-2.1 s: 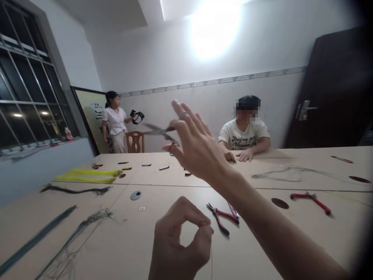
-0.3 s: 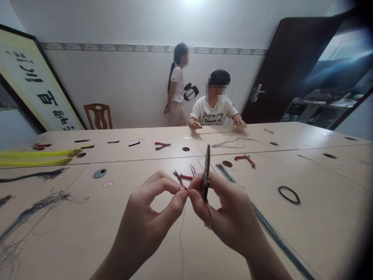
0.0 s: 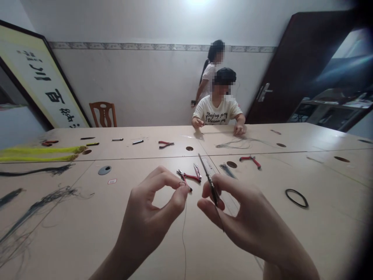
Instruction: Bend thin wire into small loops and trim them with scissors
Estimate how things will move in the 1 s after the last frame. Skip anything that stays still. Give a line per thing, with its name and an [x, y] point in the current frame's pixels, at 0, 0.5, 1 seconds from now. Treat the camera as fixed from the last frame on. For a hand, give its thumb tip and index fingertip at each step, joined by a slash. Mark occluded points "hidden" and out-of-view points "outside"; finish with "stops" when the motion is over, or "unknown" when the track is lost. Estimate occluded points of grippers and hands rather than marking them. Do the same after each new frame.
small metal scissors: [213, 191] [202, 208] [202, 209]
thin wire with looped end: [186, 194] [178, 193] [178, 193]
left hand: [182, 186]/[185, 199] [171, 185]/[177, 196] [171, 187]/[177, 197]
right hand: [198, 197]/[210, 205] [197, 229]/[219, 234] [198, 232]/[217, 236]

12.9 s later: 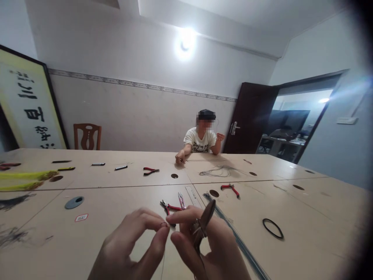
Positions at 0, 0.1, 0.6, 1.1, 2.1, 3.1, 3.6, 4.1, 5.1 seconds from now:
small metal scissors: [202, 226] [195, 230] [194, 229] [198, 234] [169, 266] outside stops
thin wire with looped end: [168, 227] [167, 230] [171, 230] [175, 228] [155, 211] [134, 211] [118, 215] [131, 222] [158, 219]
clear plastic ruler: [195, 198] [195, 198] [195, 198] [195, 198] [195, 198] [195, 198] [242, 234] hidden [251, 205]
left hand: [164, 222]/[167, 238] [165, 223]/[168, 239] [168, 223]/[174, 237] [170, 224]/[175, 238] [150, 208]/[151, 224] [134, 213]/[131, 223] [116, 218]/[113, 232] [125, 223]/[129, 226] [153, 226]/[158, 236]
right hand: [171, 229]/[167, 224] [171, 230]/[168, 228] [174, 228]/[174, 233] [175, 222]/[180, 233] [170, 275]/[173, 268] outside unknown

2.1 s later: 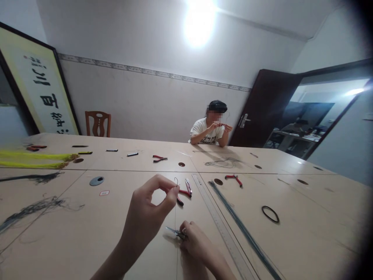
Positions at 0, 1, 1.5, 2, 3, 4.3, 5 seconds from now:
small metal scissors: [180, 234] [181, 246] stops
thin wire with looped end: [177, 188] [162, 187] [154, 187] [161, 194] [180, 194] stops
clear plastic ruler: [220, 224] [220, 224] [265, 258] hidden [236, 181] [221, 184] [213, 183]
left hand: [173, 186]/[175, 197] [162, 188]/[161, 194] [152, 189]/[152, 198] [159, 193]/[158, 197] [176, 199]/[182, 205] [178, 197]/[182, 201] [177, 198]/[184, 197]
right hand: [179, 241]/[181, 237] outside unknown

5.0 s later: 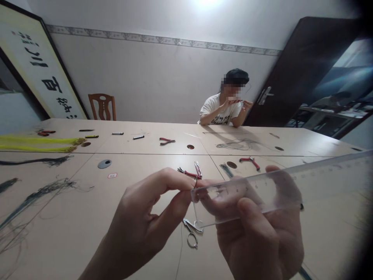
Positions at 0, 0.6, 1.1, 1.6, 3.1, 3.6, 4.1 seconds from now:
thin wire with looped end: [194, 188] [195, 188] [194, 187] [194, 187] [148, 168] [149, 164] [149, 163]
clear plastic ruler: [283, 188] [280, 189] [280, 188] [279, 189] hidden [163, 215] [207, 260]
left hand: [186, 191]/[198, 194] [189, 193]/[197, 197] [187, 194]/[194, 199] [196, 192]/[196, 187] [151, 173]/[145, 179] [149, 171]/[152, 173] [156, 162]/[151, 171]

